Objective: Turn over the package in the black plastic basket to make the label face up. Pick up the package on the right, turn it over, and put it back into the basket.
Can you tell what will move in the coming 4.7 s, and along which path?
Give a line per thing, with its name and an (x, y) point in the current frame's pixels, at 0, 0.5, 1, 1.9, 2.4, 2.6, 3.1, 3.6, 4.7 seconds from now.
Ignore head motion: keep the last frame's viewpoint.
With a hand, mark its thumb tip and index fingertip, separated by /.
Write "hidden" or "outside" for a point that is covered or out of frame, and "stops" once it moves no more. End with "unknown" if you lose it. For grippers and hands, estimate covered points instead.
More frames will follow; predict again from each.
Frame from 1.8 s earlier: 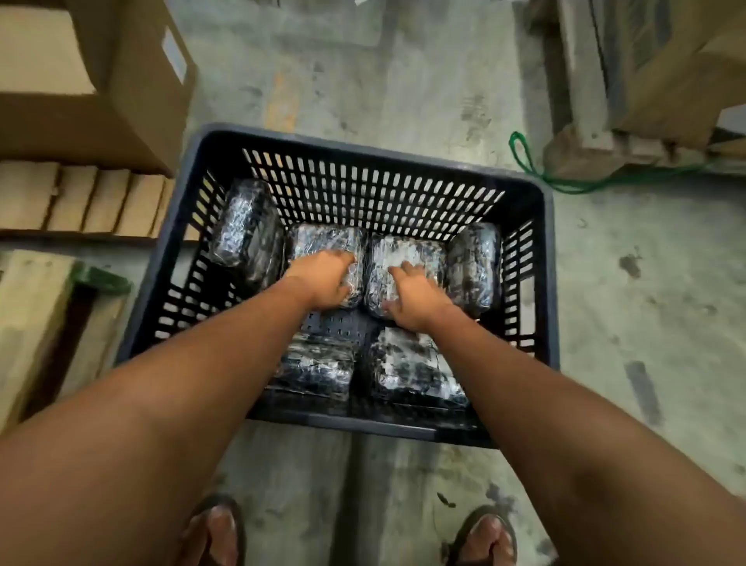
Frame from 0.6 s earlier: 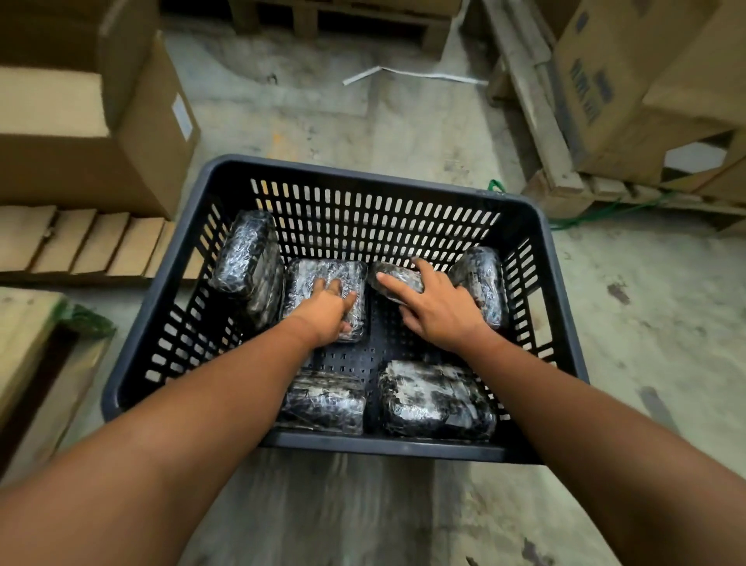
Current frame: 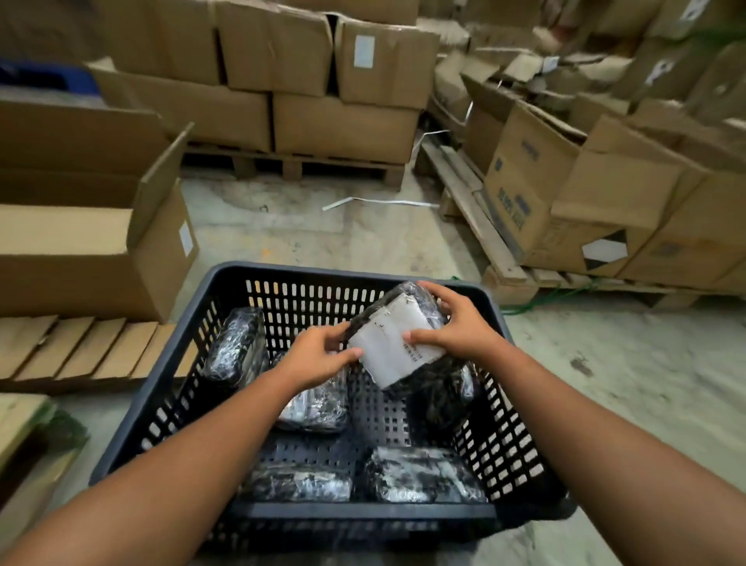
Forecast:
black wrapped package with white label: (400, 341) (411, 311) (403, 317) (392, 360) (387, 369) (387, 370) (394, 382) stops
black wrapped package with white label: (449, 394) (449, 394) (449, 394) (449, 394) (449, 394) (449, 394) (443, 374) (436, 373) (398, 288)
left hand: (363, 355)/(355, 324) (389, 302)/(384, 234) (374, 321)/(363, 276) (380, 389)/(373, 344) (380, 402)/(376, 358) (381, 411)/(376, 367) (381, 412)/(375, 365) (381, 412)/(380, 369) (382, 288)/(364, 228)
right hand: (405, 340)/(415, 286) (420, 279)/(422, 244) (392, 377)/(418, 271) (389, 430)/(408, 339) (391, 435)/(404, 374) (392, 437)/(406, 373) (438, 358)/(453, 322) (419, 366)/(441, 334) (434, 271)/(447, 247)

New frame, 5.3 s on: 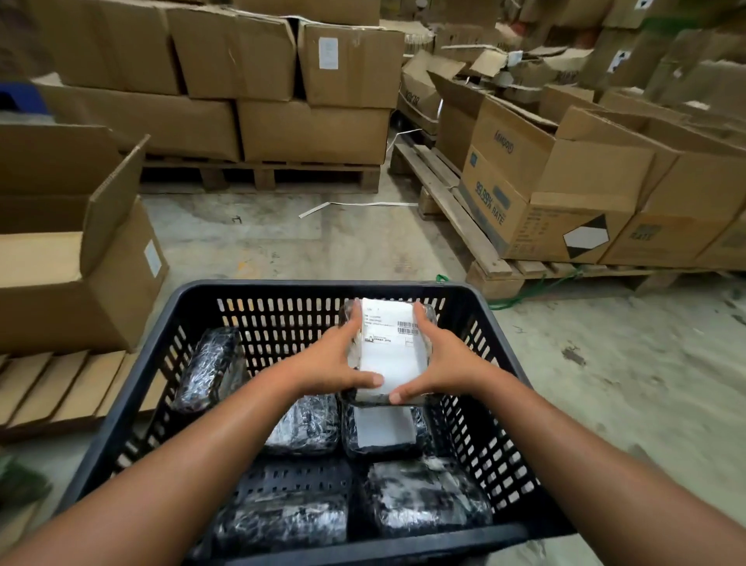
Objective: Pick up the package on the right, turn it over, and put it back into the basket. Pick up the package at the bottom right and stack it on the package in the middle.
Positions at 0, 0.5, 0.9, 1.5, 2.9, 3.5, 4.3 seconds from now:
black wrapped package with white label: (389, 349) (382, 389) (383, 388) (388, 392) (385, 425) stops
black wrapped package with white label: (425, 496) (425, 496) (425, 496) (422, 502) (421, 358) (388, 349) (386, 371)
left hand: (382, 383)/(356, 299) (379, 433)/(353, 348) (372, 426)/(354, 351) (362, 433)/(361, 363) (386, 375)/(381, 284) (381, 390)/(347, 304) (379, 412)/(351, 336)
right hand: (391, 403)/(419, 305) (392, 432)/(402, 341) (387, 430)/(403, 345) (448, 532)/(408, 471) (449, 343)/(423, 295) (405, 410)/(419, 302) (394, 410)/(416, 328)

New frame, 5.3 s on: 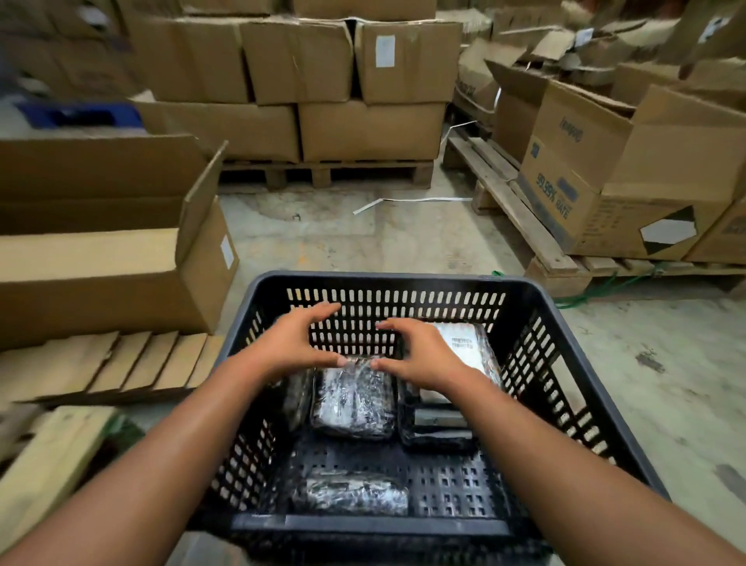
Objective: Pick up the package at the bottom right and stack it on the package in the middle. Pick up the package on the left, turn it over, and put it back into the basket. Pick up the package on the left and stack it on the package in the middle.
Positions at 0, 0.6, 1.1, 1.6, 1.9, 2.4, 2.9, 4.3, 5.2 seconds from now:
black wrapped package with white label: (353, 398) (344, 392) (330, 381) (339, 368) (348, 350) (336, 363) (341, 396) (339, 410) (339, 410)
black wrapped package with white label: (296, 394) (276, 370) (276, 372) (279, 381) (287, 405) (287, 405) (287, 405) (277, 369) (286, 376)
left hand: (348, 365)/(337, 301) (295, 404)/(305, 329) (276, 384)/(299, 325) (295, 389)/(299, 310) (329, 352)/(330, 279) (319, 345)/(324, 298) (337, 433)/(325, 356) (285, 331)/(284, 285) (257, 348)/(248, 288)
right hand: (370, 366)/(378, 322) (377, 422)/(322, 380) (343, 407)/(318, 398) (350, 369)/(331, 343) (365, 336)/(365, 301) (357, 430)/(361, 311) (373, 443)/(352, 350) (308, 388)/(319, 353) (284, 377)/(292, 333)

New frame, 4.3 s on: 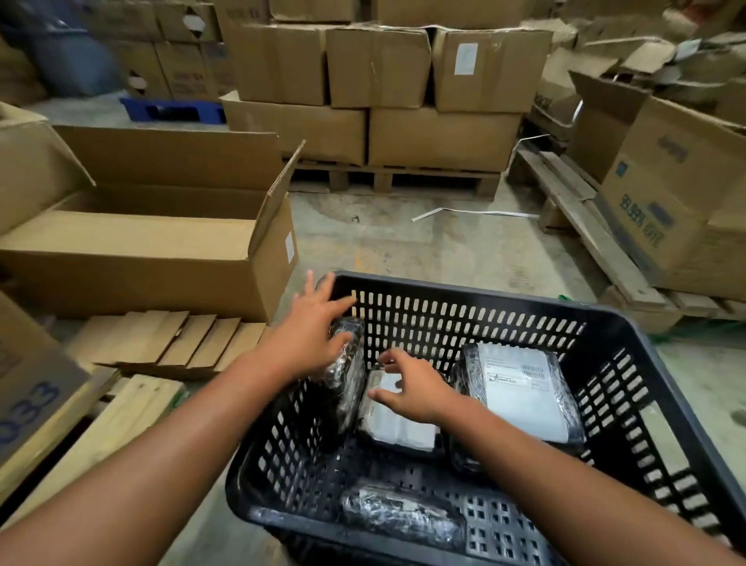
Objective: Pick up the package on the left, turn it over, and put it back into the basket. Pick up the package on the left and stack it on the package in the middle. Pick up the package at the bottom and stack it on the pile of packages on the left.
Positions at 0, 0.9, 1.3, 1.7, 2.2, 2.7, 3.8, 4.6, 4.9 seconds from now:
black wrapped package with white label: (343, 371) (346, 379) (385, 366) (449, 342) (438, 353) (416, 380) (425, 399) (443, 412) (443, 412)
black wrapped package with white label: (403, 516) (403, 516) (403, 516) (403, 516) (403, 516) (403, 516) (403, 516) (410, 486) (414, 484)
left hand: (351, 333)/(354, 287) (322, 346)/(319, 285) (338, 340)/(333, 280) (410, 344)/(410, 266) (405, 364)/(395, 297) (392, 395)/(377, 330) (390, 428)/(389, 352) (371, 503)/(414, 440) (374, 469)/(420, 432)
right hand: (365, 393)/(378, 359) (346, 379)/(355, 335) (410, 338)/(395, 296) (487, 304)/(462, 272) (441, 339)/(458, 286) (415, 444)/(427, 331) (437, 429)/(416, 376) (443, 483)/(431, 468) (457, 474)/(436, 447)

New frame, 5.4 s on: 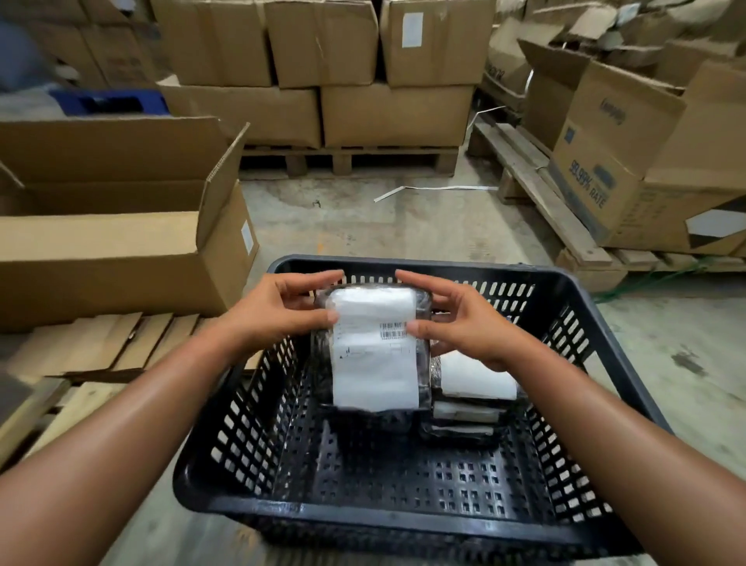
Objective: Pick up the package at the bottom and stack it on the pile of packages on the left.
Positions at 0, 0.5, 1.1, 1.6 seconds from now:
left hand: (339, 322)/(344, 271) (360, 401)/(334, 290) (361, 404)/(344, 310) (359, 398)/(345, 308)
right hand: (408, 330)/(398, 273) (391, 333)/(391, 293) (393, 350)/(396, 302) (384, 388)/(400, 312)

